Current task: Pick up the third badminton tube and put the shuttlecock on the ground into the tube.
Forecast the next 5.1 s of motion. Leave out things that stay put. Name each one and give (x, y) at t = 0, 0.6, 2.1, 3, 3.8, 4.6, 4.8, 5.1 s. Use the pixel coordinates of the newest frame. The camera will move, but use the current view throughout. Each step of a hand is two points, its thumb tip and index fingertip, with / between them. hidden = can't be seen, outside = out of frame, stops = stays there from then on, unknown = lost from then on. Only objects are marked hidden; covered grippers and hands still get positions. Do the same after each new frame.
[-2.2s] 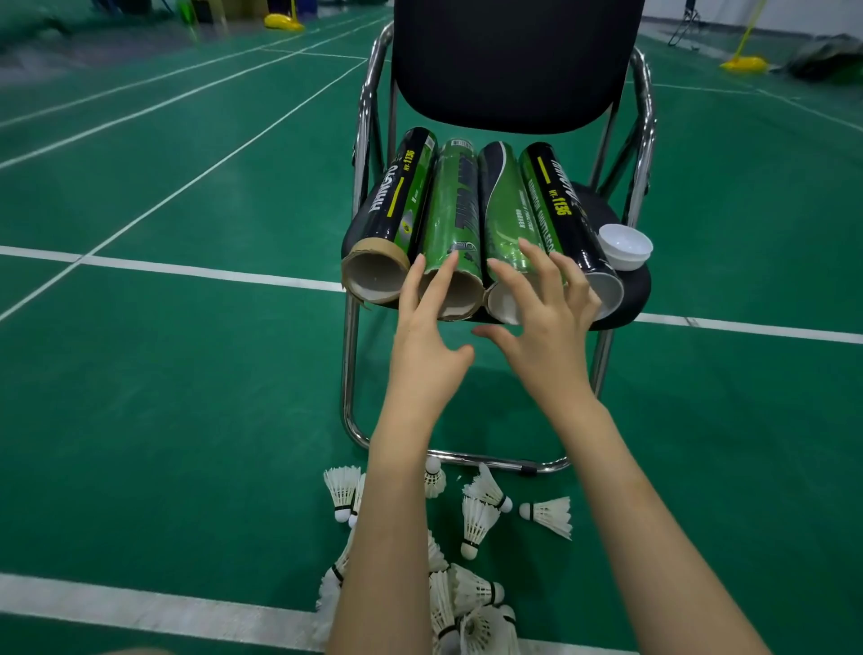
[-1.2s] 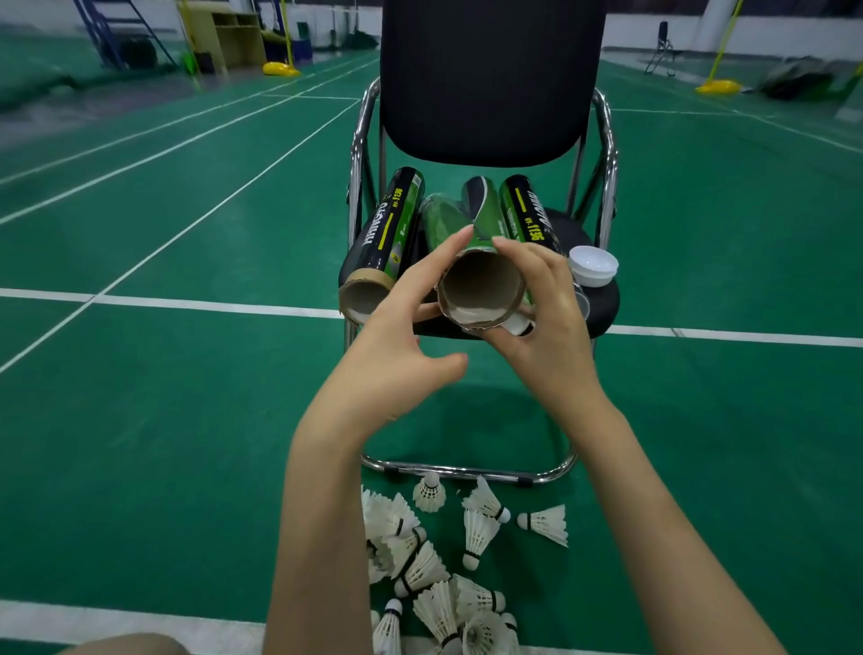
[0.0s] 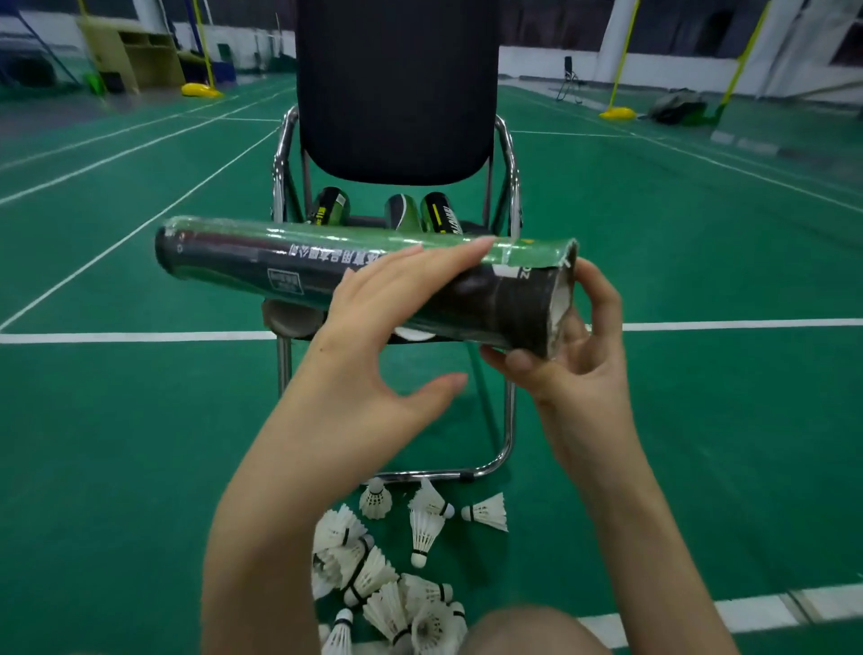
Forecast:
green and black shuttlecock tube: (367, 281) (316, 424) (304, 553) (318, 569) (328, 566) (335, 559) stops
left hand: (473, 379)/(493, 229) (439, 458)/(425, 359) (371, 558)/(358, 498) (394, 575)/(385, 514) (403, 578)/(393, 515) (408, 573)/(396, 513) stops
right hand: (502, 356)/(549, 257) (455, 475)/(473, 380) (434, 532)/(437, 526) (440, 531)/(442, 528) (415, 550)/(425, 525) (415, 556)/(418, 537) stops

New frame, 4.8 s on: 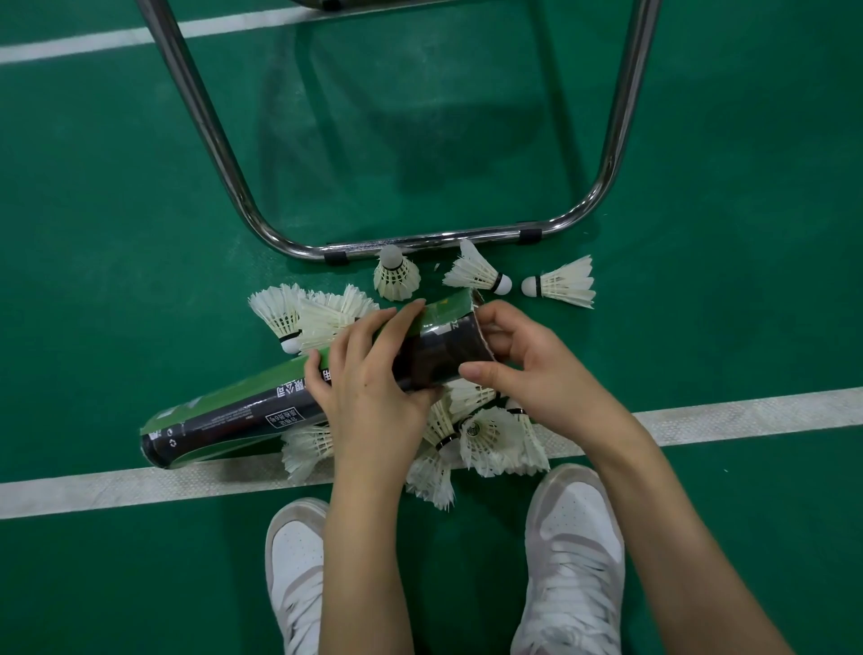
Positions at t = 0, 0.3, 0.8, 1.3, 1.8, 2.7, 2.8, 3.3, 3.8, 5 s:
white feather shuttlecock: (562, 282) (562, 282) (562, 282) (556, 286) (568, 297) (500, 341) (500, 343) hidden hidden hidden
left hand: (445, 383)/(416, 303) (445, 385)/(419, 304) (447, 382)/(420, 296) (451, 383)/(424, 298) (452, 388)/(426, 303) (450, 390)/(425, 306) (450, 394)/(426, 308) (454, 395)/(433, 310) (456, 393)/(436, 310) (445, 388)/(418, 306)
right hand: (456, 368)/(455, 334) (458, 369)/(447, 338) (578, 290)/(603, 270) (563, 287)/(577, 277) (578, 303)/(592, 287) (453, 367)/(483, 330) (456, 368)/(483, 332) (461, 368)/(465, 341) (464, 371)/(464, 336) (477, 288)/(477, 250)

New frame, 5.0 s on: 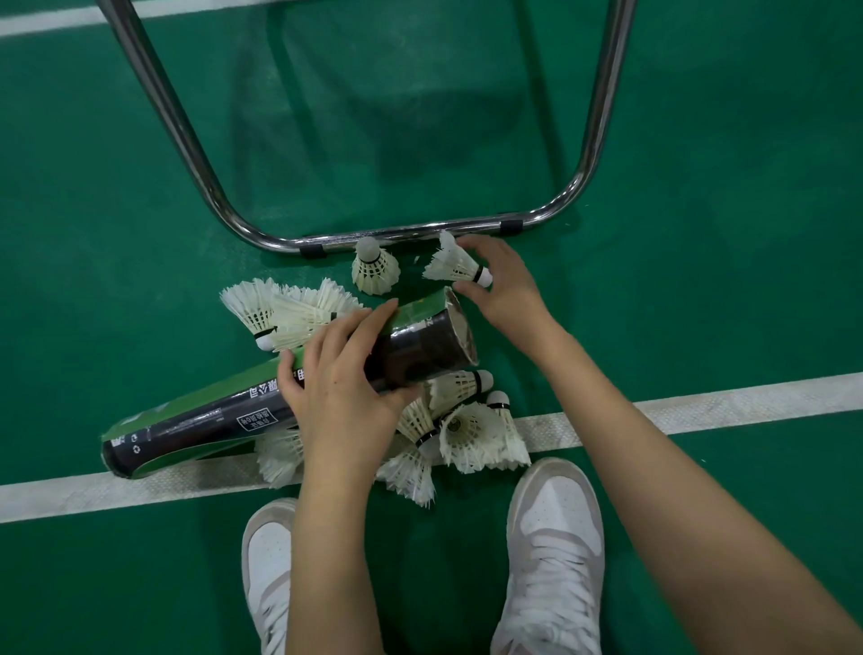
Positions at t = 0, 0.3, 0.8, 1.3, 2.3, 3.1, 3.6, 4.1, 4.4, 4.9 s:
green and black shuttlecock tube: (289, 388) (290, 386) (291, 387) (293, 389) (290, 391) (292, 391) (292, 390) (276, 391) (259, 394) (261, 396)
white feather shuttlecock: (456, 263) (442, 267) (482, 298) (507, 313) (471, 343) hidden hidden hidden hidden hidden
left hand: (421, 384)/(392, 300) (421, 385)/(392, 299) (423, 384)/(394, 302) (425, 389)/(399, 305) (421, 390)/(401, 308) (424, 392)/(402, 309) (422, 393)/(405, 309) (406, 388)/(381, 304) (390, 389)/(363, 306) (391, 394)/(368, 310)
right hand: (455, 281)/(455, 241) (452, 269)/(426, 239) (478, 298)/(498, 289) (509, 316)/(517, 314) (428, 378)/(445, 349) (426, 380)/(436, 343) (428, 376)/(436, 346) (459, 368)/(458, 327) (481, 384)/(477, 360) (474, 382)/(466, 356)

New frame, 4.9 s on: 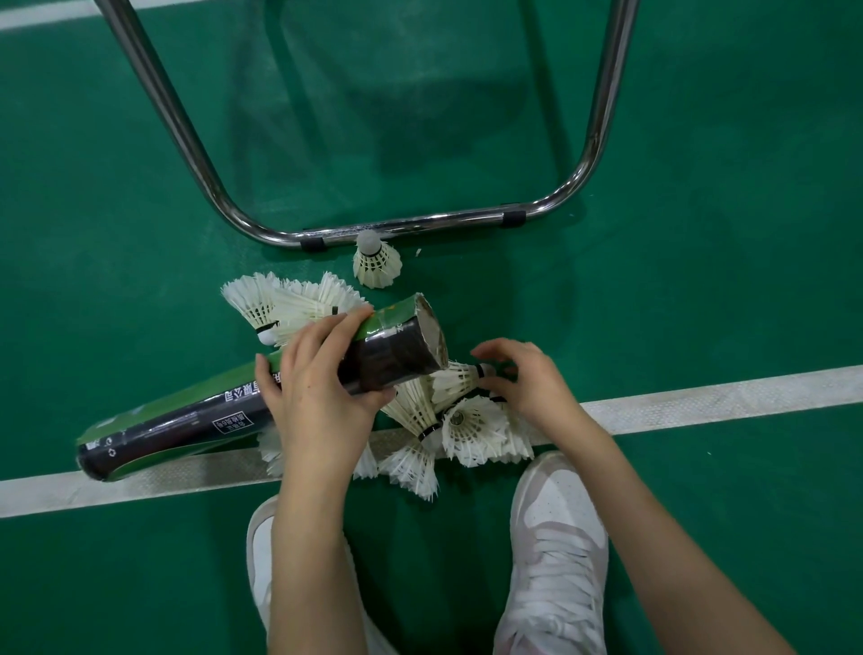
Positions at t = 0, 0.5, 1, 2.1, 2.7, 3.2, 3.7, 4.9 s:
green and black shuttlecock tube: (262, 392) (263, 391) (261, 391) (284, 389) (282, 386) (283, 387) (285, 386) (295, 389)
white feather shuttlecock: (458, 381) (497, 330) (502, 331) (472, 318) (458, 333) hidden hidden hidden
white feather shuttlecock: (475, 429) (475, 429) (475, 429) (475, 429) (475, 429) (475, 429) hidden (486, 370)
left hand: (393, 389)/(369, 304) (394, 390)/(370, 306) (394, 393)/(370, 306) (415, 391)/(397, 306) (415, 381)/(390, 299) (416, 393)/(396, 307) (420, 386)/(396, 301) (428, 392)/(397, 306)
right hand: (477, 376)/(469, 350) (498, 350)/(520, 317) (502, 342)/(525, 319) (468, 328)/(477, 327) (405, 355)/(449, 322) (421, 368)/(419, 340) (417, 355)/(419, 337) (479, 365)/(477, 341)

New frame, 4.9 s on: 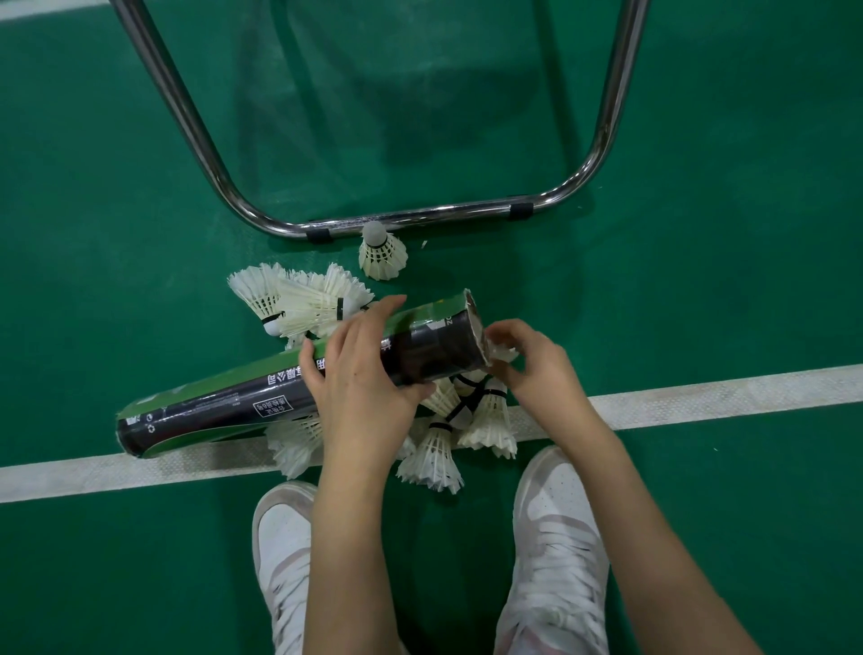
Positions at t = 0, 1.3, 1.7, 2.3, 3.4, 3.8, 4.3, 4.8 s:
white feather shuttlecock: (491, 362) (487, 308) (488, 324) (481, 330) hidden hidden hidden hidden
left hand: (432, 383)/(402, 296) (431, 378)/(402, 302) (433, 378)/(404, 305) (435, 389)/(408, 308) (444, 369)/(396, 291) (444, 374)/(401, 304) (438, 374)/(394, 299) (429, 368)/(384, 293)
right hand: (483, 357)/(482, 333) (474, 324)/(486, 310) (438, 357)/(478, 318) (446, 356)/(477, 328) (455, 331)/(456, 304) (456, 333)/(443, 313) (447, 336)/(429, 312) (443, 360)/(428, 302)

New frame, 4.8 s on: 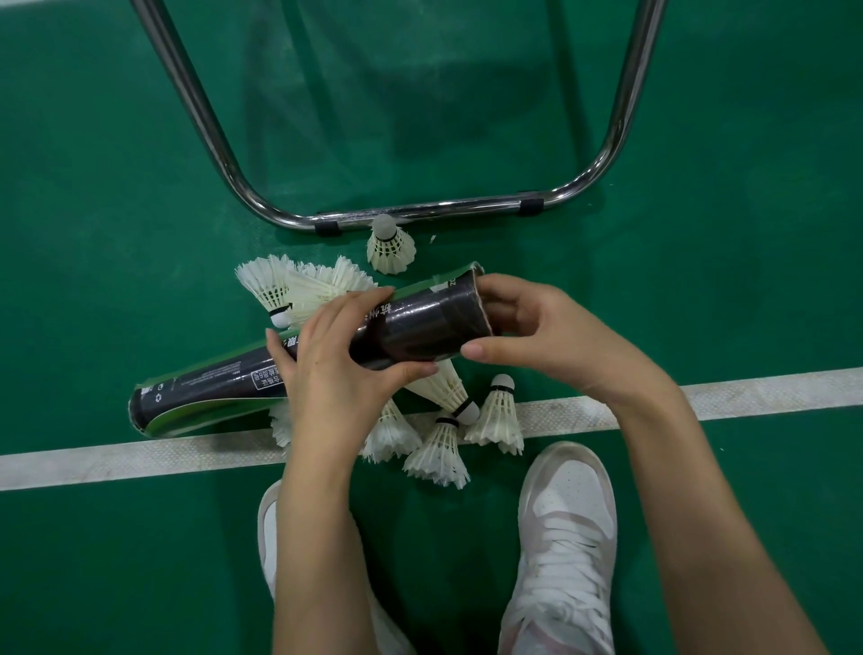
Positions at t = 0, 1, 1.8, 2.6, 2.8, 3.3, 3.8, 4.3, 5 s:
green and black shuttlecock tube: (309, 357) (301, 356) (306, 362) (312, 366) (315, 364) (326, 364) stops
white feather shuttlecock: (446, 389) (469, 369) (501, 290) (499, 323) hidden hidden hidden hidden hidden
left hand: (440, 363)/(396, 287) (428, 358)/(382, 287) (436, 364)/(396, 293) (448, 375)/(408, 302) (450, 374)/(410, 300) (459, 372)/(418, 299) stops
right hand: (456, 355)/(441, 297) (470, 353)/(483, 350) (508, 307)/(527, 303) (466, 351)/(491, 322) (467, 350)/(483, 326) (476, 350)/(486, 330) (478, 349)/(502, 312) (479, 343)/(501, 305) (495, 341)/(508, 303)

